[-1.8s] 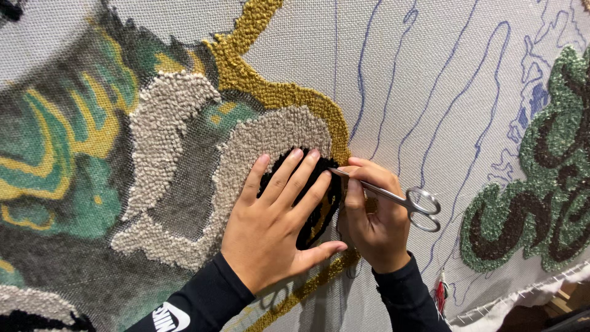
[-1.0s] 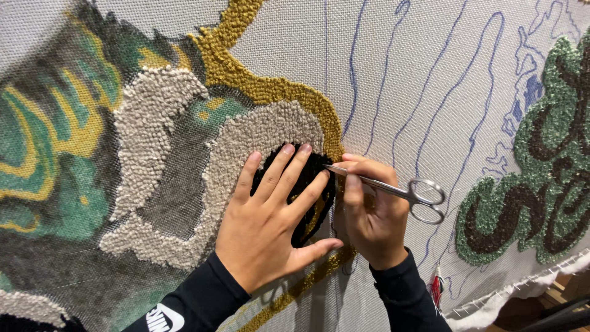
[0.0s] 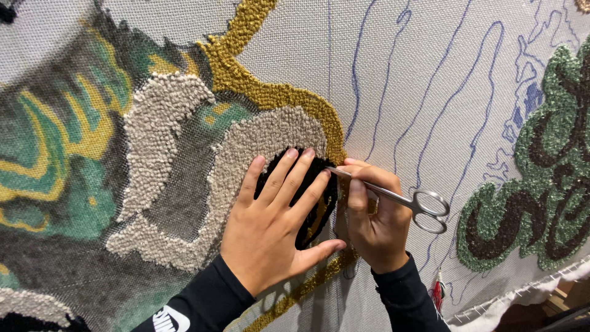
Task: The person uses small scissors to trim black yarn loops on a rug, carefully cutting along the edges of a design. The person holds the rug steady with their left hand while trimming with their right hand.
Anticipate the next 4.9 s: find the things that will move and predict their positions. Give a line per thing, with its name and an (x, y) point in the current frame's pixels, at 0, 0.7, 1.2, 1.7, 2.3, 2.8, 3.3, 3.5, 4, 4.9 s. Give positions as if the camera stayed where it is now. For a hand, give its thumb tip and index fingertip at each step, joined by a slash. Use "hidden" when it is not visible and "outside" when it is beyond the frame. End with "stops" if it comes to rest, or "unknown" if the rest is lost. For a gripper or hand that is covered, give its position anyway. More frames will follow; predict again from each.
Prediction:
small silver scissors: (389, 195) (383, 192) (385, 194) (388, 192) (387, 191) (418, 181) (440, 180) (438, 180) (427, 190) (381, 199)
left hand: (344, 246)/(322, 167) (345, 245)/(321, 166) (345, 249)/(327, 172) (347, 249)/(328, 171) (348, 249)/(326, 169) (352, 248)/(332, 172) (354, 226)/(304, 170) (356, 228)/(304, 179) (347, 221)/(299, 177) (339, 221)/(298, 176)
right hand: (355, 180)/(354, 170) (349, 179)/(349, 168) (353, 181)/(354, 168) (353, 180)/(355, 167) (352, 180)/(353, 167) (383, 177)/(380, 167) (423, 175)/(410, 169) (425, 179)/(412, 170) (398, 191)/(390, 179) (347, 193)/(345, 180)

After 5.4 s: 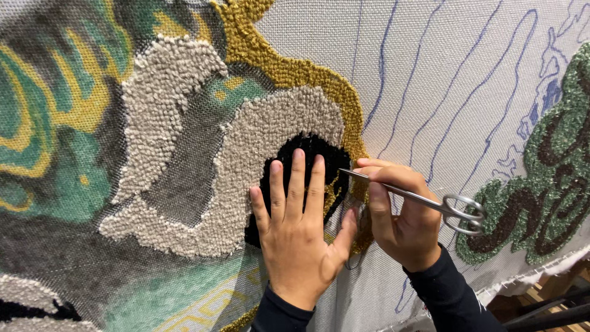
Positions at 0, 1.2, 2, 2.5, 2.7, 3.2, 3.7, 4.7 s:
small silver scissors: (412, 196) (388, 195) (394, 195) (401, 198) (398, 194) (401, 199) (384, 193) (400, 195)
left hand: (351, 212)/(318, 160) (349, 219)/(317, 161) (348, 219)/(316, 162) (349, 217)/(315, 163) (348, 218)/(315, 162) stops
right hand: (373, 183)/(375, 171) (350, 177)/(350, 169) (356, 179)/(357, 170) (362, 183)/(362, 173) (360, 176)/(360, 168) (364, 183)/(365, 173) (346, 178)/(343, 170) (362, 177)/(362, 171)

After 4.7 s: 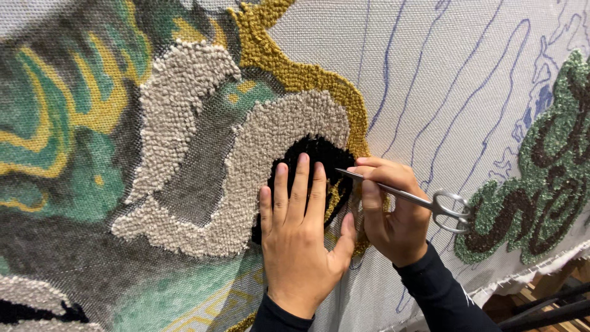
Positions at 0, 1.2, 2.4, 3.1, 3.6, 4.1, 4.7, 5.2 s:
small silver scissors: (402, 195) (390, 195) (386, 192) (394, 193) (400, 197) (391, 191) stops
right hand: (366, 178)/(366, 171) (355, 179)/(353, 172) (350, 176)/(349, 172) (359, 175)/(356, 170) (365, 180)/(366, 173) (354, 175)/(351, 168) stops

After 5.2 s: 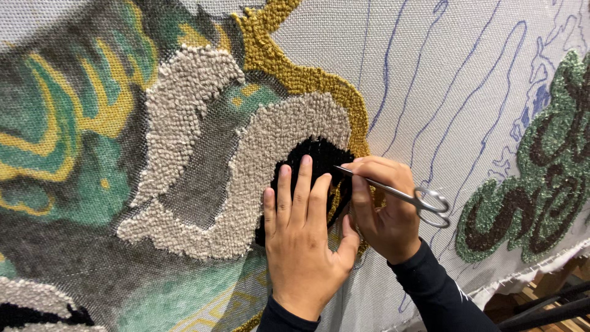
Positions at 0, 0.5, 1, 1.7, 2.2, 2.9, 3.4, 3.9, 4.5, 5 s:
small silver scissors: (392, 191) (398, 192) (406, 195) (400, 192) (400, 193) (388, 191) (405, 194) (383, 190) (400, 192) (399, 190)
left hand: (347, 221)/(326, 174) (349, 221)/(325, 175) (348, 221)/(330, 173) (350, 222)/(331, 170) (350, 223)/(330, 170) (354, 229)/(331, 171) (349, 225)/(331, 174) (351, 228)/(330, 173) (351, 227)/(330, 172) (357, 234)/(329, 173)
right hand: (358, 179)/(358, 173) (362, 178)/(360, 172) (371, 180)/(370, 173) (364, 177)/(363, 169) (364, 178)/(363, 170) (353, 176)/(355, 170) (368, 178)/(368, 169) (347, 173)/(347, 167) (362, 175)/(363, 169) (360, 173)/(363, 166)

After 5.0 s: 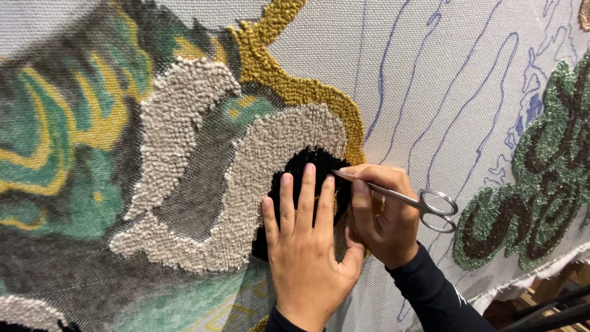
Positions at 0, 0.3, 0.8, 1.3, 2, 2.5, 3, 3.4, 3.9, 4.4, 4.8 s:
small silver scissors: (395, 196) (395, 192) (403, 198) (390, 198) (386, 196) (396, 194) (396, 198) (409, 199) (399, 193) (400, 197) (388, 185)
right hand: (357, 179)/(359, 172) (358, 181)/(360, 172) (365, 186)/(367, 177) (353, 179)/(354, 176) (350, 181)/(351, 176) (360, 178)/(359, 172) (358, 180)/(359, 175) (372, 183)/(377, 176) (362, 176)/(365, 168) (363, 181)/(366, 175) (352, 171)/(352, 168)

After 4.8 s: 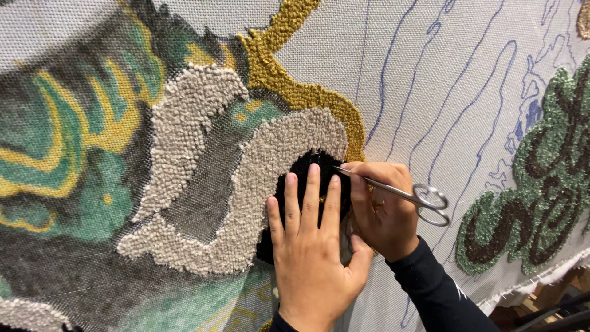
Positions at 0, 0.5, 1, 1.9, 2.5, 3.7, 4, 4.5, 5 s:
small silver scissors: (391, 189) (402, 199) (392, 197) (408, 196) (405, 198) (464, 203) (446, 196) (439, 200) (424, 203)
left hand: (361, 238)/(333, 178) (358, 241)/(331, 179) (356, 239)/(327, 179) (356, 240)/(330, 180) (353, 241)/(342, 202) (348, 250)/(331, 190) (341, 263)/(343, 201) (351, 250)/(359, 182) (357, 228)/(345, 154)
right hand: (355, 175)/(356, 172) (362, 183)/(364, 178) (355, 182)/(354, 178) (367, 180)/(371, 174) (364, 183)/(368, 177) (443, 198)/(434, 184) (419, 196)/(415, 183) (407, 197)/(409, 183) (394, 197)/(394, 185)

